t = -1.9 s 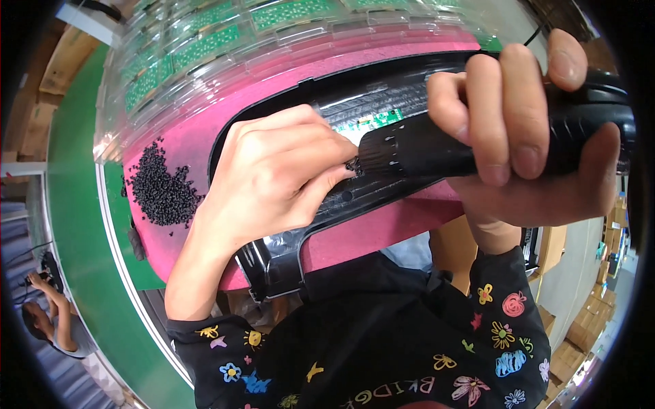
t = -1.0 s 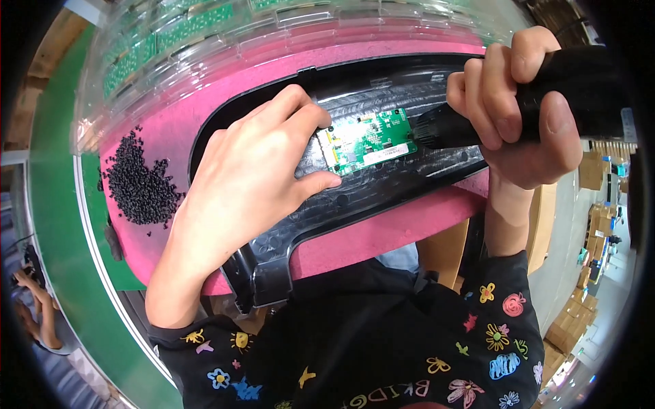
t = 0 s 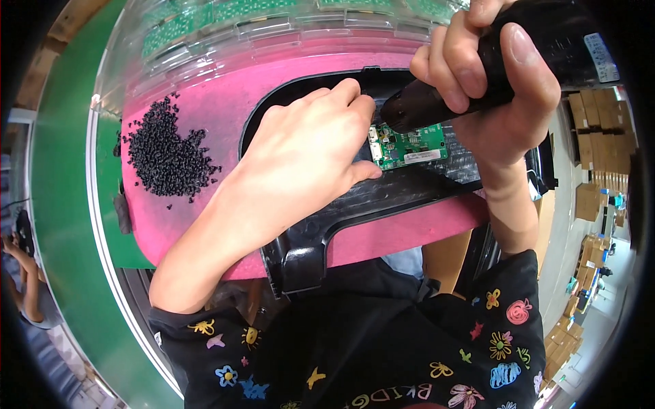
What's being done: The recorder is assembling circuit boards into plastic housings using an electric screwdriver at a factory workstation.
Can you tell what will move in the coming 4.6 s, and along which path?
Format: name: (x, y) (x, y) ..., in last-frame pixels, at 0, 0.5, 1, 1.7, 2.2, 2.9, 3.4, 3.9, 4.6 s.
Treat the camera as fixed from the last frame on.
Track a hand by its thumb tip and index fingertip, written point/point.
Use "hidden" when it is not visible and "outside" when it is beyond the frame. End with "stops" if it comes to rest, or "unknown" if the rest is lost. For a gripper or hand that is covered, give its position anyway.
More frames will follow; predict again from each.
black electric screwdriver: (501, 66) (479, 51) (459, 10) outside stops
black plastic housing: (394, 174) (394, 174) (401, 155) (432, 137) (431, 118) (44, 320) (96, 385) stops
green circuit board: (408, 144) (408, 144) (408, 144) (397, 128) (393, 126) (41, 323) (107, 390) stops
left hand: (367, 168)/(359, 117) (332, 106)/(333, 79) (324, 95)/(321, 73) (309, 85)/(301, 77) (321, 84)/(308, 76) (102, 351)/(88, 338) (104, 323)/(103, 317) (82, 127)/(72, 103) (400, 97)/(402, 88)
right hand: (521, 28)/(475, 11) (457, 40)/(434, 12) outside unknown

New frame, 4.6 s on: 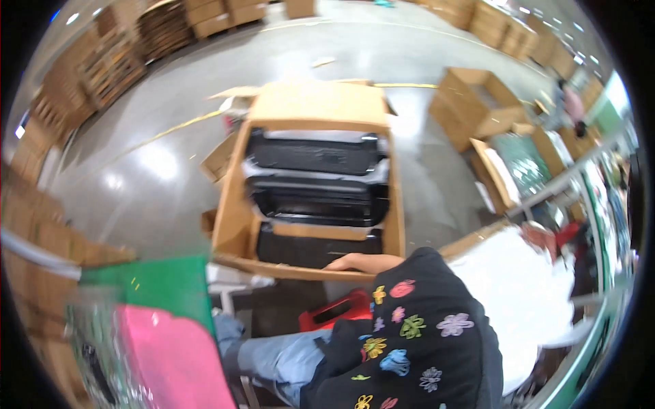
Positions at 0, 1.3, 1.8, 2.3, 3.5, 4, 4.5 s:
black plastic housing: (315, 248) (217, 292) outside outside stops
green circuit board: hidden hidden hidden (67, 338) outside outside outside
left hand: outside (316, 394)/(249, 386) outside outside outside outside outside
right hand: (328, 276)/(323, 275) (207, 368)/(190, 331) outside (85, 346)/(77, 349) outside outside outside

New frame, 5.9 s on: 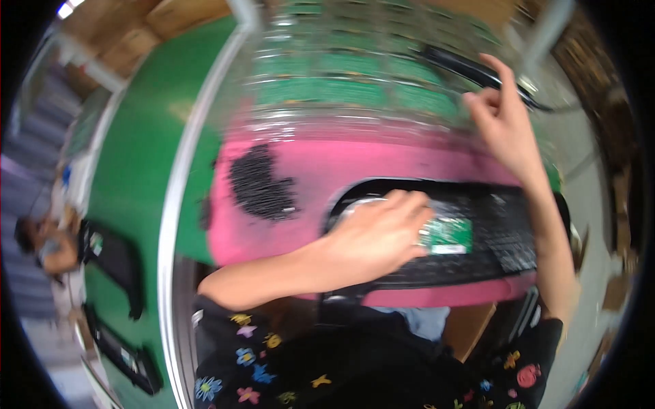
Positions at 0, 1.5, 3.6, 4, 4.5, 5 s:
black electric screwdriver: (473, 73) (484, 108) (544, 244) (535, 253) (537, 261) (537, 251)
left hand: (414, 251)/(427, 214) (449, 206)/(436, 194) (430, 233)/(426, 221) (425, 245)/(413, 230) (424, 243)/(421, 225) (424, 256)/(421, 233)
right hand: (471, 101)/(485, 65) (469, 141)/(487, 94) (620, 267)/(606, 222) (607, 290)/(598, 237) (593, 316)/(595, 258) (611, 259)/(596, 225)

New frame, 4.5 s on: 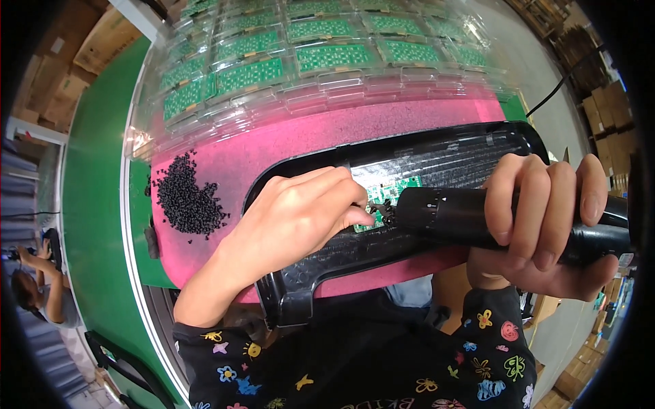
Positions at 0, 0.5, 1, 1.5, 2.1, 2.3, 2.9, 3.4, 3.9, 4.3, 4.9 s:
black electric screwdriver: (507, 218) (504, 204) (494, 206) (497, 214) (500, 195) (502, 202) (525, 149) (521, 146) (522, 137) (519, 129) (492, 183)
left hand: (362, 220)/(350, 203) (365, 236)/(349, 216) (353, 237)/(336, 222) (355, 239)/(347, 221) (360, 215)/(371, 198) (361, 213)/(369, 199) (359, 215)/(349, 204) (355, 225)/(349, 214) (353, 220)/(351, 207) (354, 216)/(348, 205) (359, 201)/(354, 178)
right hand: (596, 292)/(591, 211) (613, 206)/(584, 159) (605, 213)/(571, 158) (598, 256)/(581, 193) (608, 216)/(577, 161) (605, 244)/(578, 175) (575, 164)/(512, 109) (563, 159)/(503, 108) (532, 136)/(483, 105) (527, 117)/(478, 96) unknown

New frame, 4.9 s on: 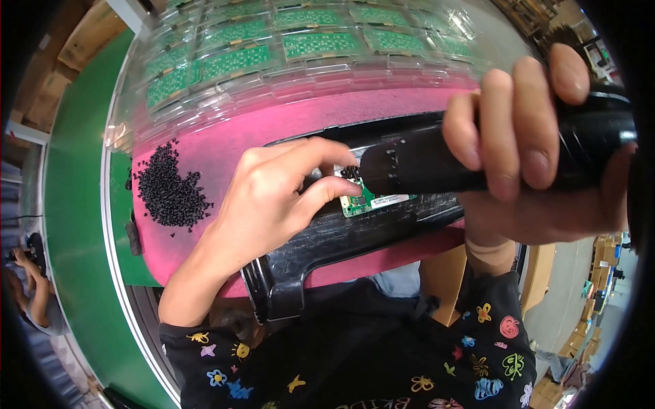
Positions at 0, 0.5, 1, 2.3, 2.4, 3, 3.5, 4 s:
black electric screwdriver: (496, 151) (465, 113) (452, 87) (527, 159) (529, 157) (529, 159) (521, 118) (538, 125)
left hand: (350, 185)/(345, 161) (321, 147)/(312, 149) (325, 161)/(319, 154) (338, 176)/(337, 169) (340, 176)/(338, 169) (336, 189)/(341, 180) unknown

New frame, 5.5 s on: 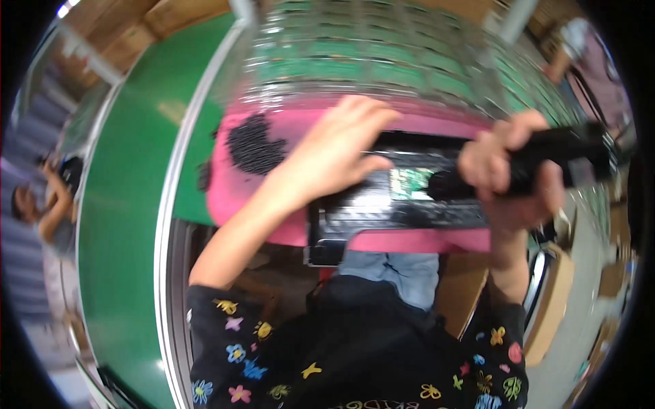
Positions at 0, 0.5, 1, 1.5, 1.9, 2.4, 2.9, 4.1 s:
black electric screwdriver: (522, 166) (492, 148) (490, 150) (498, 149) (508, 159) (496, 167) (535, 195) (538, 196)
clear plastic tray of circuit boards: (532, 97) (532, 97) (532, 97) (441, 89) (406, 82) (409, 53) (392, 58) (392, 58)
left hand: (385, 163)/(398, 119) (380, 157)/(393, 128) (369, 56)/(348, 36) (308, 41)/(288, 46) (248, 45)/(239, 49) (227, 56)/(224, 63) (163, 85)/(146, 87) (128, 126)/(119, 128)
right hand: (558, 169)/(513, 134) (463, 150)/(445, 134) (445, 165)/(440, 139) (461, 162)/(449, 139) (490, 167)/(468, 139) (456, 181)/(457, 156) (500, 213)/(499, 184) (577, 203)/(564, 179)

